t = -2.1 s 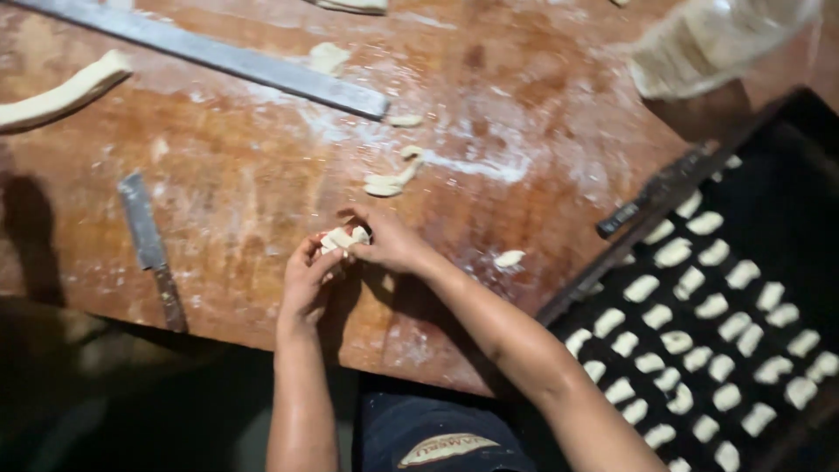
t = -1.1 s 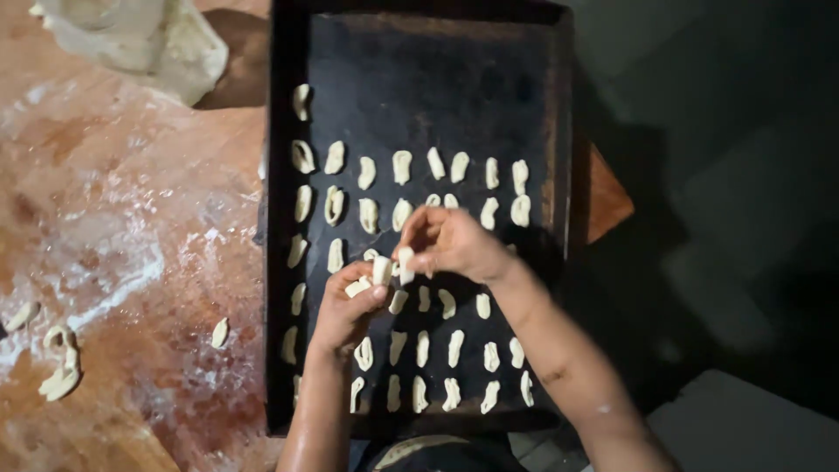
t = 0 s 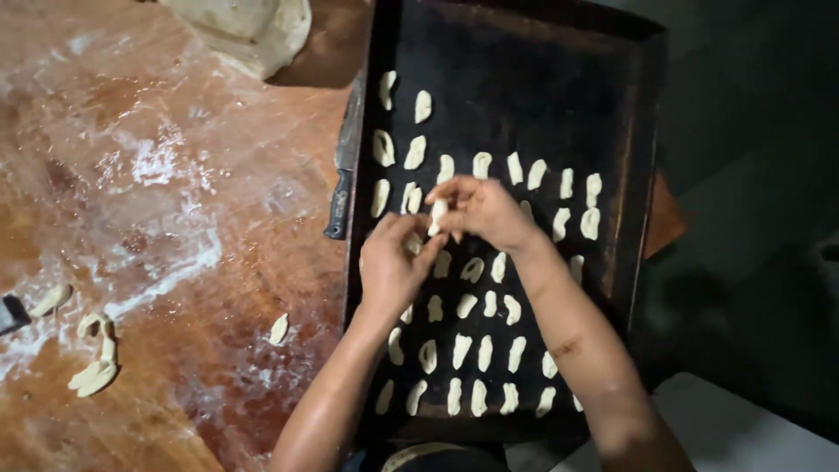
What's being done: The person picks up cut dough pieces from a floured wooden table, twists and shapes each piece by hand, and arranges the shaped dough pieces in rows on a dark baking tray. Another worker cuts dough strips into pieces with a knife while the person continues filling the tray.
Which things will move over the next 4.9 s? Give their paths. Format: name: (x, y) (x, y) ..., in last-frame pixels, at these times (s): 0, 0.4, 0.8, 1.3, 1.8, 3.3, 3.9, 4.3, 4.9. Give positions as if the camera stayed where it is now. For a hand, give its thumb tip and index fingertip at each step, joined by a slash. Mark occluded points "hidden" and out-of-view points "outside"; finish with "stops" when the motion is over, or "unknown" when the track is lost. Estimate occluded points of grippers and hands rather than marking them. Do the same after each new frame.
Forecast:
small dough piece: (438, 215) (457, 123) (470, 131) stops
small dough piece: hidden (425, 270) (459, 267) (493, 225) (504, 130) stops
small dough piece: hidden hidden hidden (442, 251) (472, 238) (532, 135) stops
small dough piece: hidden hidden hidden hidden hidden (548, 176) (526, 139) (542, 140) (568, 141)
left hand: (443, 237)/(428, 219) (437, 279)/(426, 254) (476, 275)/(457, 252) (474, 253)/(460, 243) (485, 250)/(478, 225) (536, 190)/(537, 125) (399, 304)/(357, 252) (332, 455)/(318, 439) outside
right hand: (444, 225)/(430, 205) (440, 121)/(462, 106) (483, 270)/(461, 247) (509, 231)/(488, 217) (521, 150)/(528, 148) (555, 188)/(545, 169) (515, 152)/(542, 145) (498, 157)/(501, 153) (130, 380)/(106, 367)

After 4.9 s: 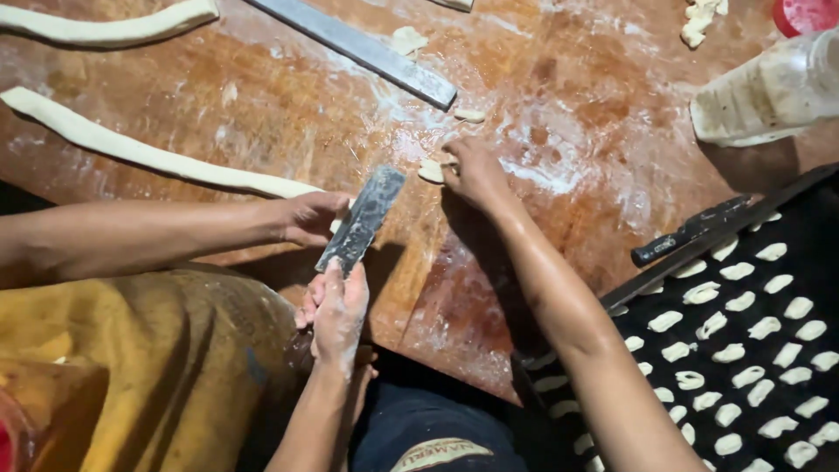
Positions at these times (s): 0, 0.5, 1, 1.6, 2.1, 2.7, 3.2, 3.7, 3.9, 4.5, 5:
small dough loop: hidden hidden (653, 416) outside outside outside stops
small dough piece: hidden hidden hidden hidden hidden hidden hidden (413, 180) (529, 217) outside outside
left hand: (336, 257)/(332, 262) (372, 270)/(385, 283) (619, 415)/(623, 410) outside outside outside (571, 346)/(568, 315) (449, 356)/(446, 339) (438, 345)/(437, 330) (444, 289)/(444, 272) (424, 319)/(406, 301)
right hand: (446, 169)/(447, 148) (455, 286)/(456, 263) (669, 443)/(673, 417) outside outside outside outside (476, 192)/(467, 168) (410, 195)/(403, 183) outside outside

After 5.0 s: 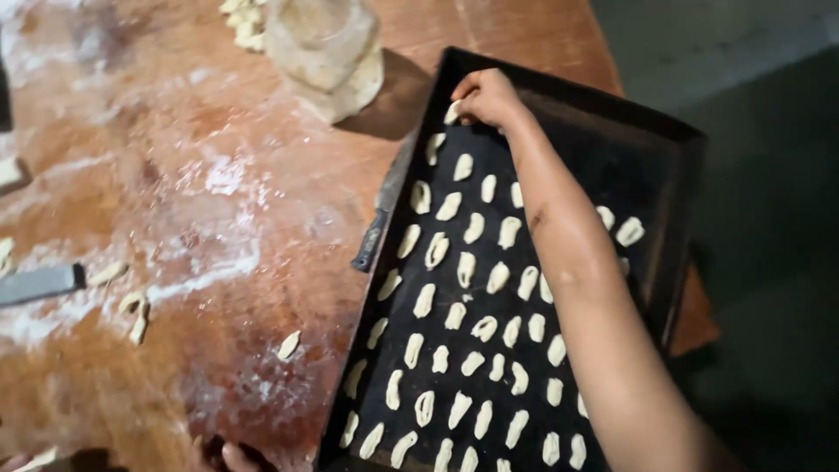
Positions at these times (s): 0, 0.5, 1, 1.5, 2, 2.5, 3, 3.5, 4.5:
small dough piece: (454, 111) (485, 88) hidden hidden hidden (438, 97) stops
small dough loop: hidden hidden hidden (107, 343) (182, 397) (452, 166) (476, 82) (459, 99) (459, 99)
small dough piece: hidden hidden hidden hidden hidden (355, 333) (383, 349) (471, 187) (498, 144)
left hand: (224, 441)/(203, 439) (241, 425)/(211, 418) (254, 413)/(224, 408) (252, 448)/(233, 436) (204, 417)/(176, 401) (352, 345)/(358, 331) (383, 361)/(380, 339) (437, 243)/(424, 188) (224, 433)/(199, 428)
right hand: (456, 109)/(456, 99) (483, 93)/(489, 80) (432, 103)/(430, 94) (125, 347)/(116, 329) (197, 406)/(185, 385) (452, 177)/(455, 162) (483, 74)/(500, 57) (466, 201)/(458, 182) (501, 139)/(505, 133)

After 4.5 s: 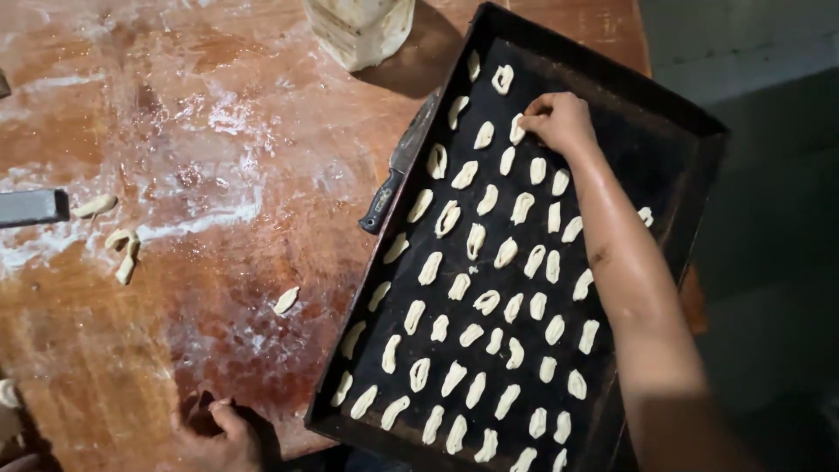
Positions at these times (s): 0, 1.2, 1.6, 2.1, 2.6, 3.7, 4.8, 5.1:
small dough loop: (502, 79) hidden (510, 77) (496, 83) (481, 90) stops
bunch of dough pieces: hidden hidden hidden hidden hidden (261, 364) (465, 305) (474, 298)
left hand: (214, 404)/(187, 399) (220, 407)/(183, 403) (225, 402)/(190, 399) (232, 390)/(199, 385) (243, 417)/(212, 413) (272, 365)/(255, 344) (476, 316)/(458, 269) (478, 307)/(458, 254)
right hand: (525, 124)/(529, 118) (469, 74)/(482, 60) (503, 76)/(517, 61) (451, 84)/(458, 69) (190, 288)/(164, 277) (280, 371)/(250, 350) (497, 320)/(486, 291) (503, 302)/(494, 280)

